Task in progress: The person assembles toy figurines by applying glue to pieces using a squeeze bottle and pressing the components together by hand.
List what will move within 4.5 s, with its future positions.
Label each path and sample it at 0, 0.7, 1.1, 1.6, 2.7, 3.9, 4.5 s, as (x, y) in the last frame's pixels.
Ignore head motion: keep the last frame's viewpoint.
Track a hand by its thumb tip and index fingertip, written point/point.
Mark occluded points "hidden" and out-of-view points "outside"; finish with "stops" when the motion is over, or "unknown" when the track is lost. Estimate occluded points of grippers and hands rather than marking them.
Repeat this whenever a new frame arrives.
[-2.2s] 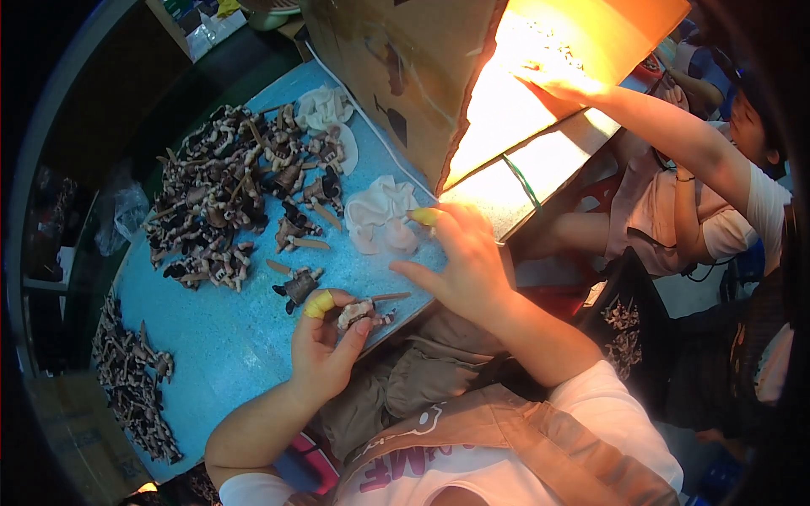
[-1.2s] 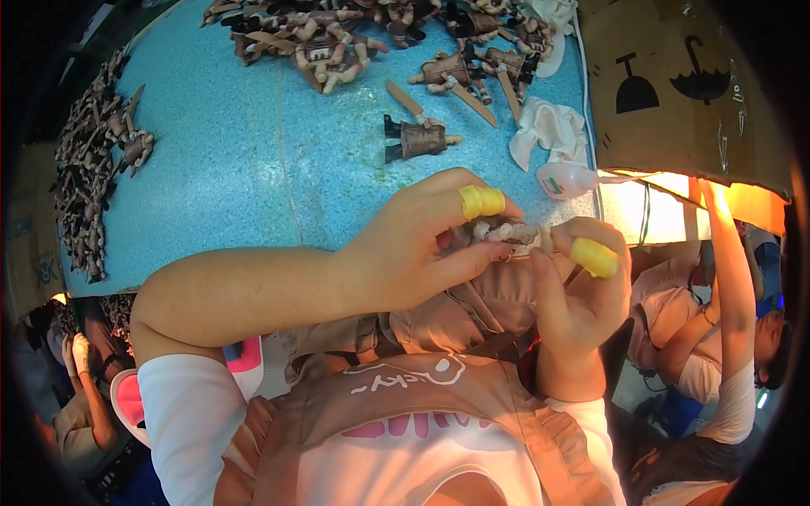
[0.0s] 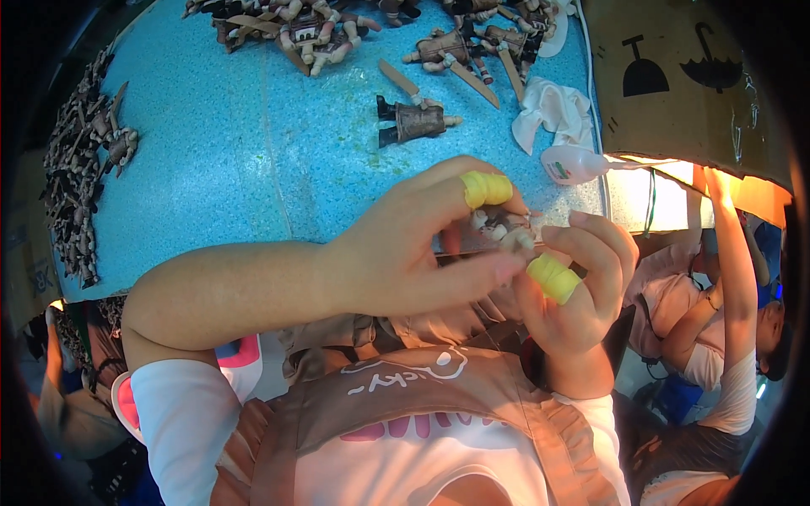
brown warrior figurine with sword: (505, 233) (498, 244) (511, 225) (503, 246) (517, 261) (497, 248) (492, 248)
left hand: (485, 258)/(518, 209) (485, 249)/(514, 211) (507, 261)/(515, 214) (517, 288)/(524, 224) (495, 314)/(518, 221) (480, 282)/(519, 146) (469, 274)/(545, 153)
right hand: (523, 255)/(543, 253) (516, 248)/(531, 231) (526, 277)/(543, 213) (414, 152)/(379, 130) (491, 304)/(539, 222) (496, 269)/(517, 248) (508, 270)/(514, 252)

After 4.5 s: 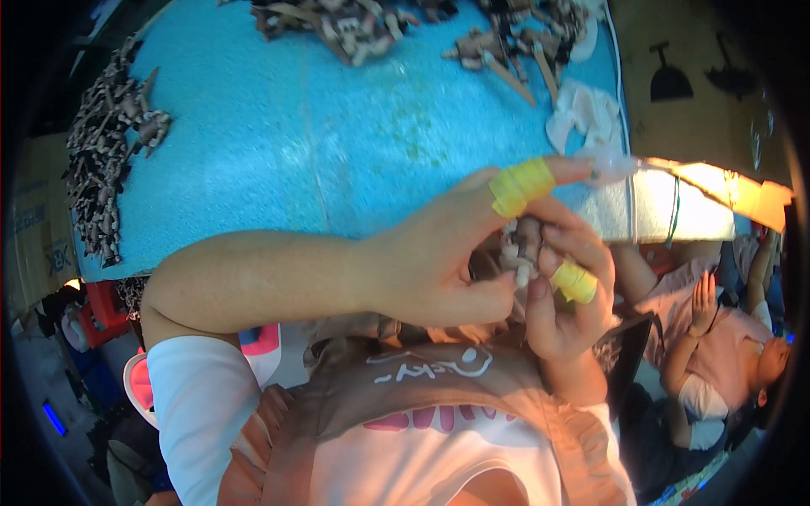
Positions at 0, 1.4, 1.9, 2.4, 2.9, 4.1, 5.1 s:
translucent glue squeeze bottle: (607, 167) (606, 167) (636, 206) (624, 334) (617, 335) (612, 324) (615, 326)
brown warrior figurine with sword: hidden hidden (529, 170) (546, 184) (545, 190) (544, 187) hidden
left hand: (500, 272)/(577, 159) outside/(263, 8) (540, 185)/(543, 108) (553, 209)/(564, 169) (558, 215)/(573, 181) (552, 213)/(568, 178) unknown
right hand: (536, 270)/(544, 253) (587, 166)/(614, 136) (621, 204)/(650, 178) (627, 370)/(655, 343) (625, 352)/(648, 351) (623, 364)/(630, 346) (597, 345)/(640, 349)

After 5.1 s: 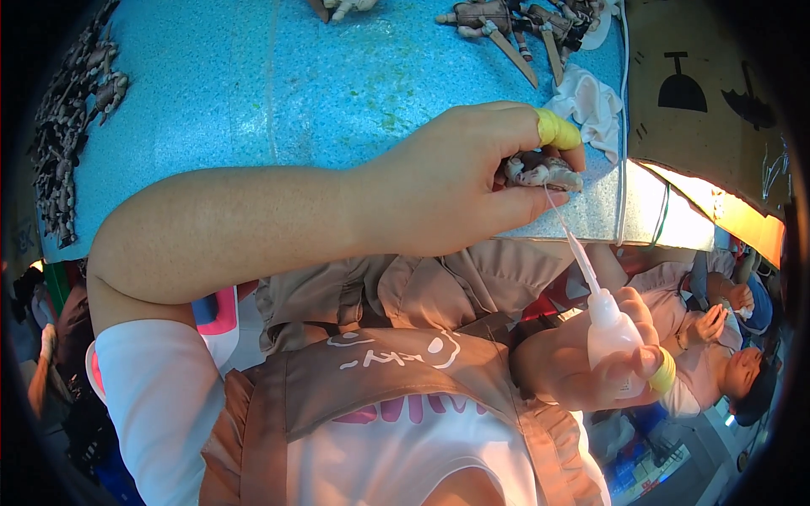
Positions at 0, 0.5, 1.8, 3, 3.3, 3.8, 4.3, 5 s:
translucent glue squeeze bottle: (614, 340) (620, 334) (639, 331) (635, 330) (634, 331) (634, 329) (661, 313) (607, 151)
brown warrior figurine with sword: hidden hidden (538, 169) (537, 166) (537, 165) (538, 166) (539, 160) (498, 170)
right hand: (582, 351)/(629, 361) (619, 361)/(623, 357) (635, 361)/(657, 344) (625, 364)/(646, 346) (629, 362)/(651, 336) (627, 352)/(651, 317) (666, 331)/(675, 281) (584, 155)/(612, 156)

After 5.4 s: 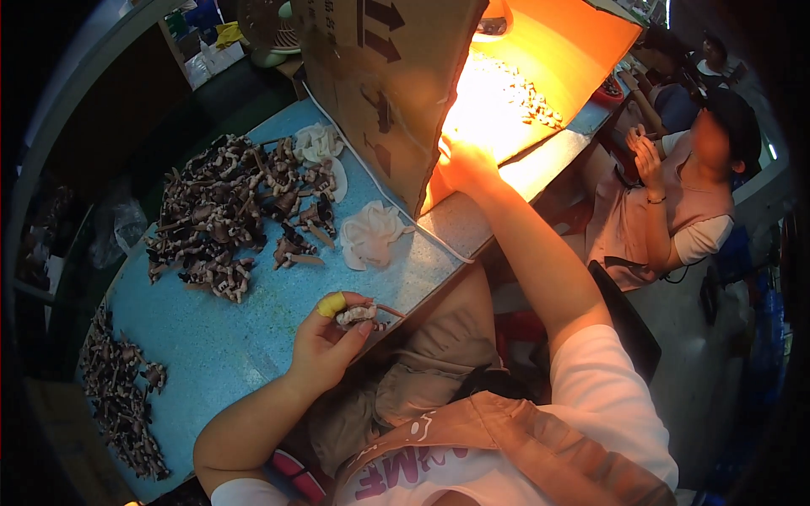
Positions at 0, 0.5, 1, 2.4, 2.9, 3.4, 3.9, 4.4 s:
brown warrior figurine with sword: (358, 315) (362, 334) (387, 319) (377, 325) (376, 322) (377, 321) (381, 328) (375, 313)
left hand: (366, 328)/(364, 302) (370, 346)/(370, 318) (388, 340)/(385, 311) (375, 342)/(373, 305) (371, 338)/(371, 307) (378, 339)/(370, 287) (391, 364)/(372, 302) (382, 348)/(357, 274)
right hand: (439, 149)/(439, 140) (466, 223)/(457, 210) (406, 302)/(398, 281) (398, 327)/(390, 311) (395, 324)/(391, 306) (386, 351)/(372, 285) (387, 365)/(376, 292) (385, 354)/(384, 275)

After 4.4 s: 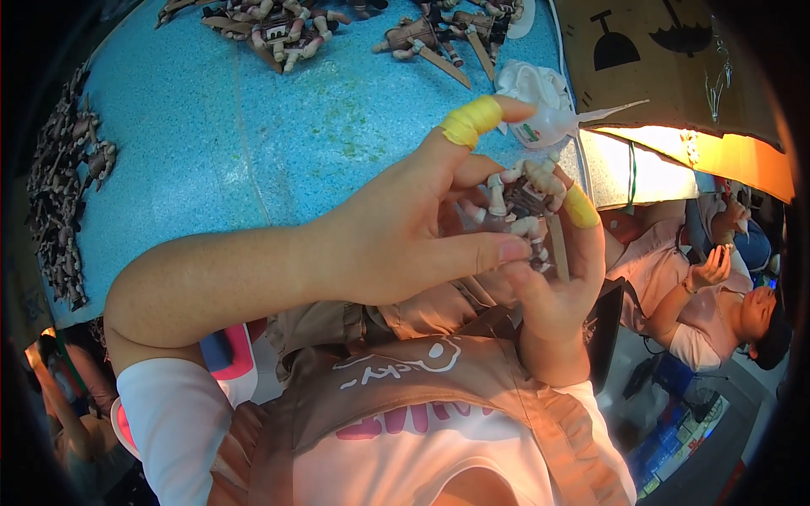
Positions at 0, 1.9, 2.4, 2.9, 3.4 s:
translucent glue squeeze bottle: (545, 126) (546, 130) (545, 128) (554, 131) (566, 151)
brown warrior figurine with sword: (523, 209) (493, 239) (169, 105) hidden hidden
left hand: (506, 262)/(524, 140) (485, 263)/(536, 187) (192, 115)/(181, 82) (147, 85)/(128, 51) (293, 41)/outside
right hand: (503, 271)/(558, 169) (523, 136)/(545, 112) (524, 132)/(543, 107) (536, 135)/(560, 104) (529, 152)/(551, 128)

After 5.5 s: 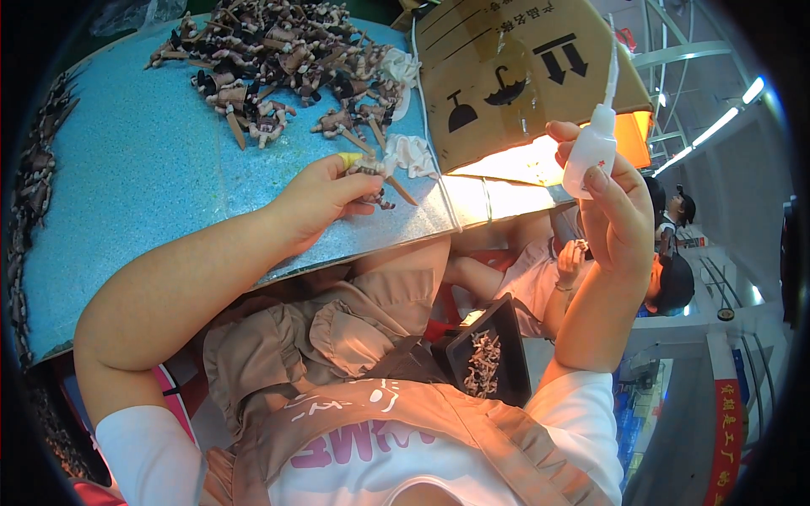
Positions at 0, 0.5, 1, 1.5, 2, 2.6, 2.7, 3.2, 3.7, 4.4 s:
translucent glue squeeze bottle: (590, 157) (561, 177) (512, 226) (482, 239) (479, 241) (501, 230) (505, 229) (500, 220) (490, 244) (490, 242)
left hand: (380, 173)/(381, 172) (391, 196)/(387, 184) (389, 202)/(385, 174) (383, 209)/(385, 178) unknown
right hand: (594, 171)/(567, 136) (561, 198)/(549, 143) (530, 228)/(517, 197) (501, 249)/(503, 220) (498, 255)/(502, 230) (523, 235)/(520, 210) (528, 234)/(518, 207) (521, 211)/(501, 190) (515, 250)/(508, 233) (511, 246)/(510, 239)

